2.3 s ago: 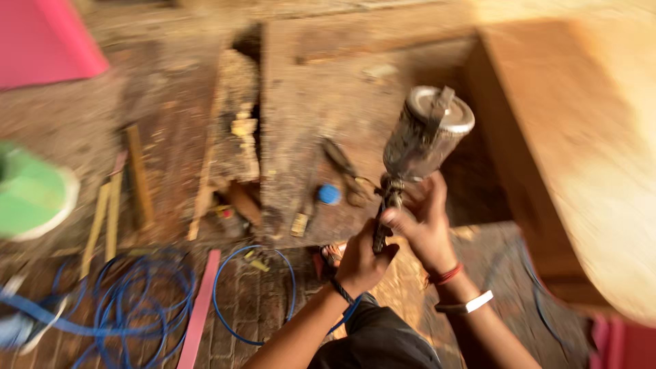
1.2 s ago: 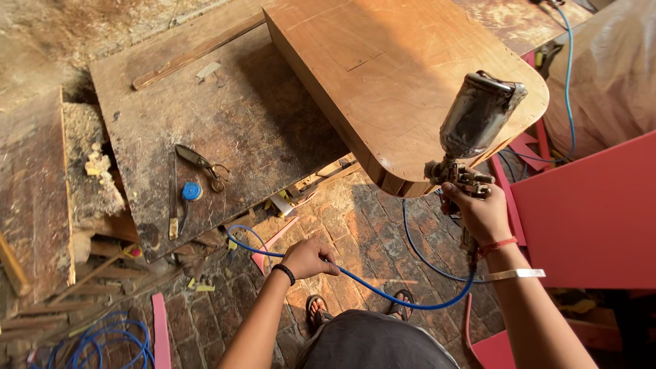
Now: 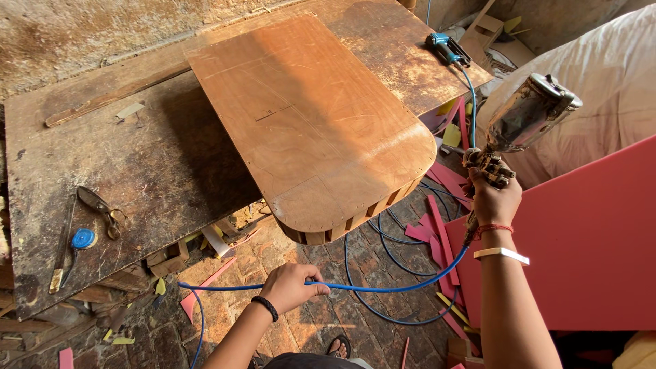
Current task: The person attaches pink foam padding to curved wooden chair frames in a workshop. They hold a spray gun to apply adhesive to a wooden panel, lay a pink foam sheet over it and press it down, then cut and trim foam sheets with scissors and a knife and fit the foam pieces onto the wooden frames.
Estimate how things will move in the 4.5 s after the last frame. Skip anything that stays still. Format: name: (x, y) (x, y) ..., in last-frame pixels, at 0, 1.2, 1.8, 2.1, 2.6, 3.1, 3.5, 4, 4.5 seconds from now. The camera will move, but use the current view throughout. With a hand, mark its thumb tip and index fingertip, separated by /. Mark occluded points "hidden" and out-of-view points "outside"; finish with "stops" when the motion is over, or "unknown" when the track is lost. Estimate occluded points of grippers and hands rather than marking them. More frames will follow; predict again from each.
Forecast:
metal spray gun: (509, 138) (342, 232) (471, 190) (493, 195) (463, 192) (349, 195) (173, 191) outside outside
blue air hose: (390, 290) outside (351, 348) (377, 359) (378, 362) (308, 361) (167, 361) (33, 357) (16, 328)
left hand: (328, 292)/(318, 289) (226, 344)/(224, 324) (284, 324)/(277, 312) (308, 325)/(301, 307) (304, 318)/(296, 298) (241, 326)/(233, 309) (100, 339)/(91, 339) outside outside
right hand: (473, 167)/(476, 162) (335, 269)/(341, 250) (441, 227)/(449, 212) (459, 230)/(465, 218) (440, 233)/(441, 220) (345, 240)/(346, 223) (188, 232)/(193, 216) (20, 230)/(35, 218) (2, 216)/(21, 198)

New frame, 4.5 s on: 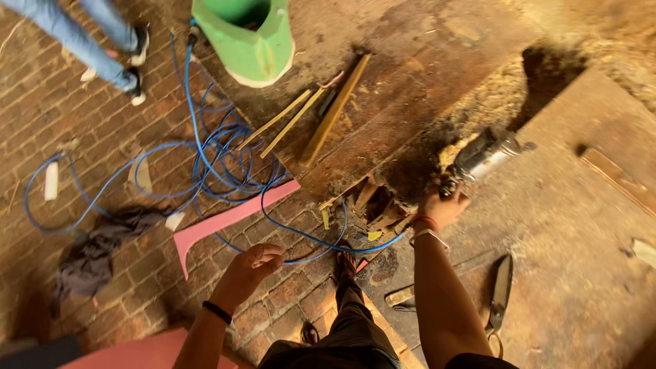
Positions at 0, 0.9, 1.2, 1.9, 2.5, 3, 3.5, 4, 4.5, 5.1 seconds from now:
blue air hose: (333, 246) (252, 152) stops
left hand: (279, 260)/(280, 253) outside outside outside outside outside outside outside outside outside
right hand: (439, 177)/(465, 180) (209, 351)/(203, 340) outside outside outside outside outside outside outside outside

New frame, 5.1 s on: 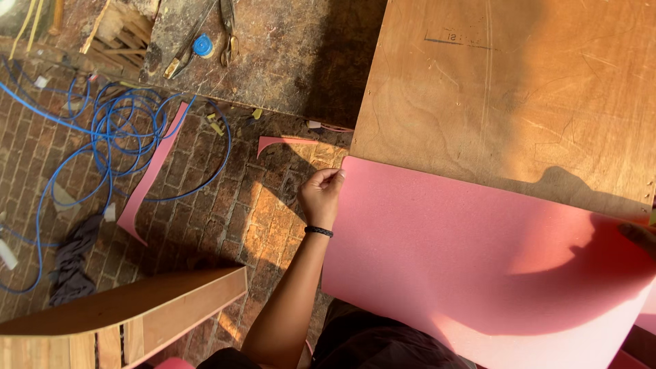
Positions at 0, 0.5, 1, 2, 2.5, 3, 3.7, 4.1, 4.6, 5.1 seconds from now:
pink foam sheet: (482, 261) (474, 260) (466, 275) (440, 255) (484, 193) stops
long flat knife blade: (190, 41) (190, 41) (190, 41) (190, 41) (190, 41) (190, 41) (190, 41) (187, 27) (171, 46) (334, 129)
left hand: (342, 173)/(339, 173) (340, 173)/(328, 164) (434, 204)/(403, 163) (571, 269)/(571, 227) (369, 205)/(344, 170) (247, 234)/(249, 223) (167, 171)/(174, 167) (145, 164)/(151, 161) (150, 162)/(157, 157) (237, 205)/(246, 199)
right hand: (600, 222)/(605, 228) (581, 230)/(588, 232) outside (583, 234)/(627, 201) (420, 229)/(437, 182) (336, 188)/(356, 145) (185, 100)/(186, 83) (158, 74)/(165, 56) (182, 79)/(184, 62) (335, 136)/(345, 131)

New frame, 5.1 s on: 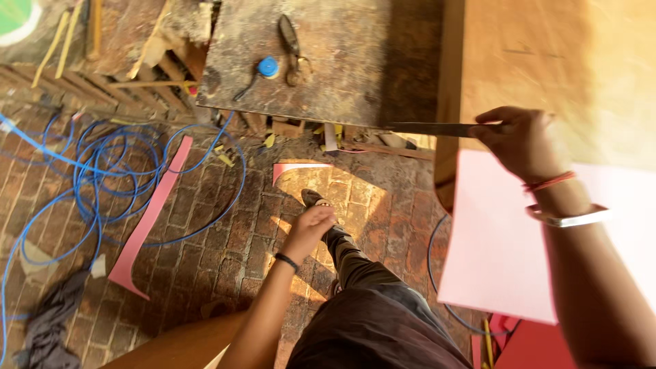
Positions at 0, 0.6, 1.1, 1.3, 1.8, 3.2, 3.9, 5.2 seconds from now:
pink foam sheet: (518, 246) (518, 246) (545, 249) (541, 254) (557, 251) (577, 254) (604, 247) (551, 263)
long flat knife blade: (441, 129) (468, 139) (471, 178) (477, 192) (505, 198) (628, 223) (556, 178) (586, 214)
left hand: (335, 216)/(336, 210) (423, 232)/(420, 224) (451, 227)/(446, 221) (447, 227)/(442, 221) (445, 259)/(429, 238) (549, 285)/(521, 279) (538, 287)/(524, 291) (528, 293)/(516, 291)
right hand: (470, 128)/(476, 124) (491, 137)/(496, 138) (490, 172)/(499, 174) (501, 187)/(503, 184) (553, 202)/(539, 193) (648, 218)/(630, 224) (628, 197)/(619, 199) (613, 203)/(595, 207)

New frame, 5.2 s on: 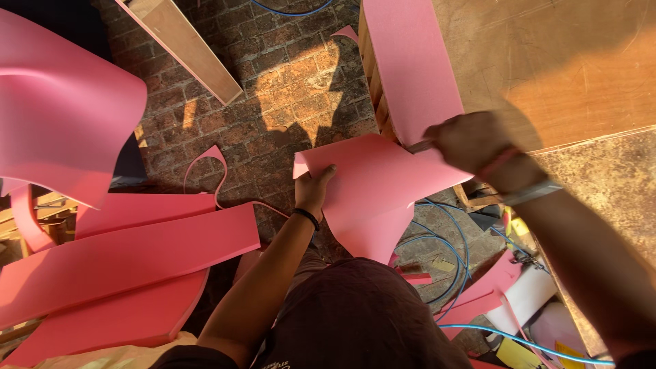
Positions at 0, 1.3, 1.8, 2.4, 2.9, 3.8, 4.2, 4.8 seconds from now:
pink foam sheet: (374, 190) (354, 187) (297, 139) (274, 63) outside outside outside outside
long flat knife blade: (420, 146) (475, 158) (377, 84) outside outside outside outside outside
left hand: (334, 165)/(333, 169) (292, 165)/(292, 169) (178, 81)/(175, 77) outside outside (51, 16)/(66, 38) outside outside
right hand: (436, 138)/(428, 137) (522, 152)/(514, 147) (387, 87)/(390, 75) outside outside outside outside outside

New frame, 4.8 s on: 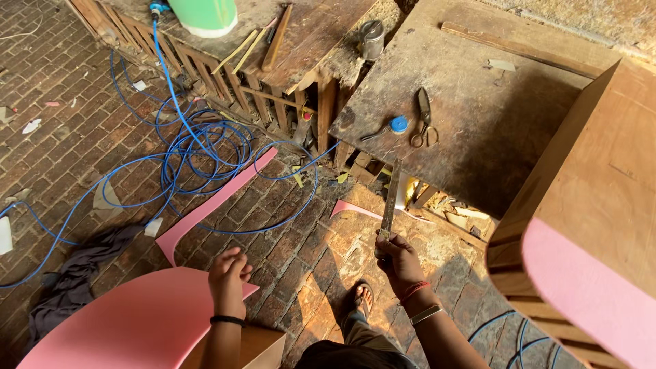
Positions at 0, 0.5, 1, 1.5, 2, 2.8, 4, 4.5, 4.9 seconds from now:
long flat knife blade: (391, 203) (421, 190) (411, 145) (402, 110) stops
left hand: (240, 258)/(238, 251) (288, 187)/(300, 187) (330, 137)/(335, 138) (410, 92)/(416, 98) (412, 99)/(428, 96) (386, 159)/(386, 159) (420, 226)/(423, 225) (478, 244)/(470, 257) (497, 266)/(502, 278)
right hand: (379, 238)/(381, 238) (415, 221)/(413, 220) (398, 169)/(396, 177) (402, 188)/(400, 188) (405, 220)/(405, 220) (410, 244)/(408, 242) (490, 322)/(493, 315) (524, 348)/(538, 352) (486, 318)/(544, 298)

